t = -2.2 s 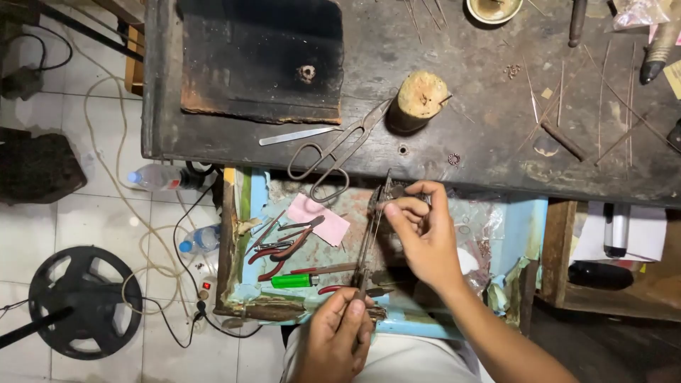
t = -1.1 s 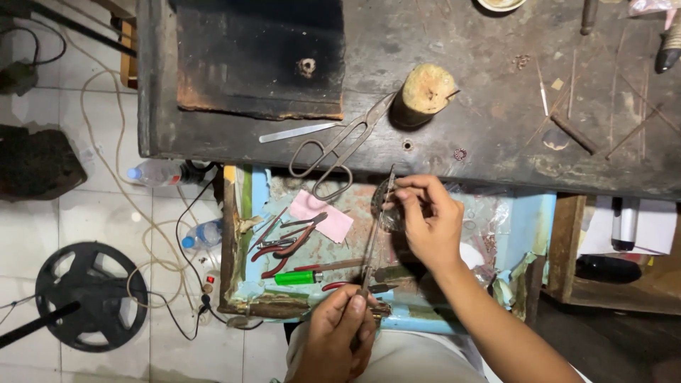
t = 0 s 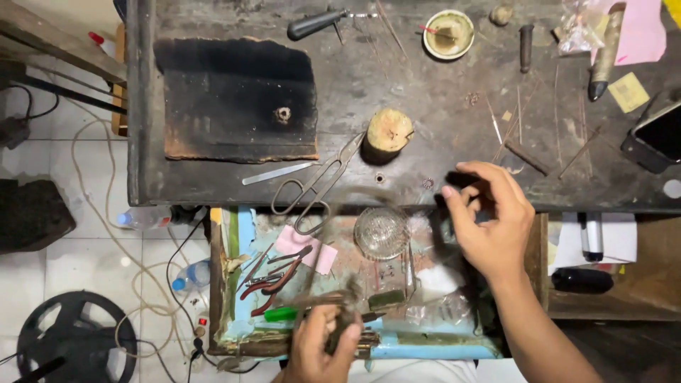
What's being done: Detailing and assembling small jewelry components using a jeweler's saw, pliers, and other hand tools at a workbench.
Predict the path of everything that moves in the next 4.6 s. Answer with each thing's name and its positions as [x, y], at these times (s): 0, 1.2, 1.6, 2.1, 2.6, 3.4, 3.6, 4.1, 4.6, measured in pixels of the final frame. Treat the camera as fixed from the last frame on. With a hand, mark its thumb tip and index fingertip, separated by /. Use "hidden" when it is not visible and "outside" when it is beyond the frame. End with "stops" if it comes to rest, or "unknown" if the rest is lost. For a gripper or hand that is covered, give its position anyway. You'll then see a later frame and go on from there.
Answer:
jeweler's saw: [325, 261] [316, 217] [319, 212] [297, 217] [303, 220] [430, 225] [450, 219] [455, 188] [451, 188]
round lump of wax: [501, 15] [501, 20] [401, 182] [403, 214] [512, 34] stops
small copper jewelry piece: [428, 184] [428, 184] [428, 184] [428, 184] [428, 184] [431, 140] [422, 138] [418, 138] [416, 138]
left hand: [354, 327]/[358, 316] [343, 286]/[352, 277] [350, 283]/[356, 285] [337, 283]/[349, 251] [342, 283]/[352, 288] [366, 265]/[361, 238] [380, 243]/[378, 230] [380, 218]/[389, 193] [383, 218]/[392, 190]
right hand: [452, 185]/[459, 172] [495, 29]/[500, 4] [407, 189]/[413, 169] [407, 228]/[408, 213] [525, 68]/[534, 56] [434, 144]/[439, 132] [425, 147]/[439, 136] [421, 140]/[428, 140] [422, 139]/[425, 139]

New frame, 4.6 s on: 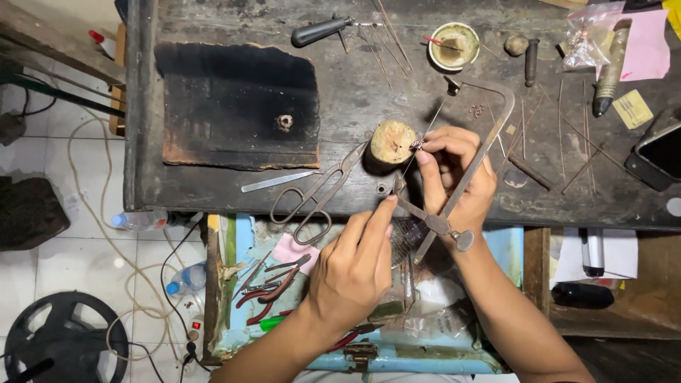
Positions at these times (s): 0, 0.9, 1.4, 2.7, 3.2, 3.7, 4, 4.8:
jeweler's saw: [452, 200] [448, 196] [452, 191] [444, 209] [457, 175] [437, 213] [436, 202] [431, 214]
left hand: [383, 228]/[393, 200] [383, 232]/[392, 197] [392, 230]/[396, 193] [385, 256]/[389, 217] [390, 217]/[398, 179] [378, 258]/[379, 219] [376, 240]/[373, 225] [375, 254]/[377, 215]

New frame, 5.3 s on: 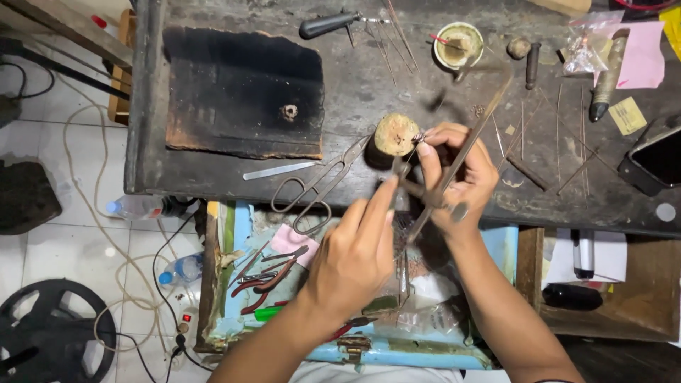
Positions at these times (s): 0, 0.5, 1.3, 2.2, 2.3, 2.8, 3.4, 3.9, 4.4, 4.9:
jeweler's saw: [445, 181] [448, 186] [374, 144] [366, 148] [368, 146] [362, 152] [364, 159] [363, 169] [313, 309] [275, 249]
small copper jewelry piece: [418, 138] [419, 139] [420, 138] [419, 137] [418, 137] [417, 137] [418, 140] [420, 138] [446, 141] [461, 189]
left hand: [389, 216]/[394, 179] [391, 223]/[397, 188] [381, 209]/[389, 184] [382, 218]/[385, 190] [383, 215]/[388, 187] [377, 223]/[383, 196] [375, 230]/[380, 201] [375, 235]/[381, 208] [300, 359]/[317, 344] [272, 285]/[270, 264]
right hand: [424, 142]/[426, 142] [425, 143]/[429, 140] [422, 139]/[431, 142] [426, 140]/[428, 142] [425, 139]/[427, 141] [424, 140]/[426, 142] [426, 141]/[427, 143] [426, 140]/[428, 142] [455, 144]/[459, 149] [451, 197]/[508, 182]

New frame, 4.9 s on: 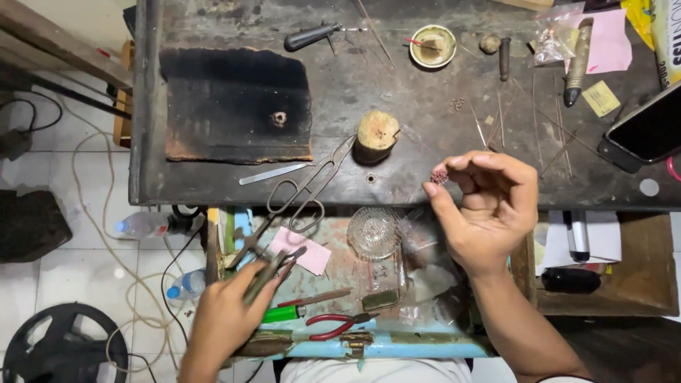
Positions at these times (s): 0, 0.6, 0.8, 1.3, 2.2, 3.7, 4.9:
small copper jewelry piece: [439, 176] [428, 245] [433, 251] [417, 258] [440, 253] [441, 141] [399, 83]
left hand: [274, 287]/[271, 268] [333, 306]/[336, 298] [355, 329]/[352, 318] [381, 318]/[379, 300] [355, 303]/[349, 287] [348, 267]/[355, 271] [312, 135]/[313, 98]
right hand: [432, 185]/[480, 164] [424, 253]/[434, 233] [432, 258]/[437, 244] [420, 263]/[424, 245] [444, 258]/[446, 241] [441, 144]/[442, 133] [398, 88]/[404, 74]

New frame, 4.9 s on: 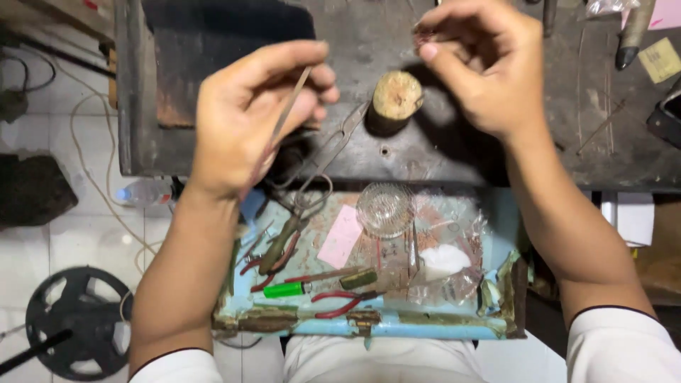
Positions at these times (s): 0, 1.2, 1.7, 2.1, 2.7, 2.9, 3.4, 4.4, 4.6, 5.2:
small copper jewelry piece: [422, 36] [393, 69] stops
red-handled needle file: [279, 126] [347, 27] [351, 22] [351, 18] [354, 21] [350, 26] [346, 37] [346, 20] [344, 28] [343, 35]
left hand: [318, 99]/[320, 53] [368, 40]/[376, 45] [366, 37]/[379, 38] [372, 37]/[384, 41] [377, 36]/[390, 48] [379, 36]/[392, 51] [376, 42]/[391, 57] [377, 36]/[388, 50] [375, 38]/[386, 53] [373, 39]/[383, 55]
right hand: [421, 43]/[430, 24] [404, 74]/[401, 55] [403, 70]/[404, 56] [405, 69]/[408, 58] [405, 70]/[416, 70] [404, 69]/[414, 71] [406, 69]/[414, 70] [406, 71]/[411, 62] stops

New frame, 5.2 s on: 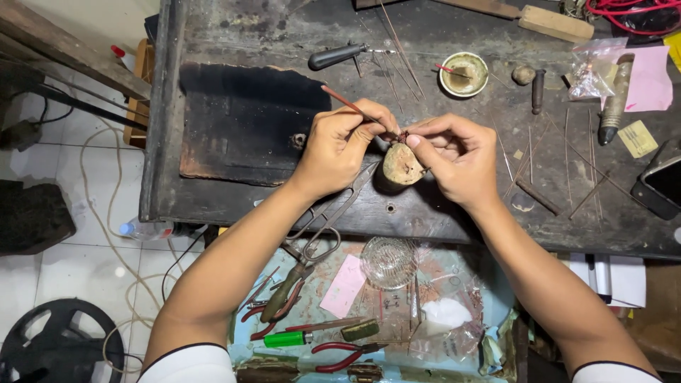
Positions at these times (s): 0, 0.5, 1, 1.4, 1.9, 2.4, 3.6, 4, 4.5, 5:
red-handled needle file: [361, 112] [363, 100] [360, 106] [360, 110] [360, 99] [361, 104] [363, 94] [363, 107] [363, 111] [363, 98]
left hand: [387, 117]/[396, 130] [387, 114]/[396, 123] [389, 116]/[396, 127] [387, 117]/[396, 128] [385, 111]/[395, 119] [388, 116]/[396, 125] [384, 109]/[395, 113] [388, 117]/[398, 128] [382, 117]/[394, 130] [384, 111]/[394, 118]

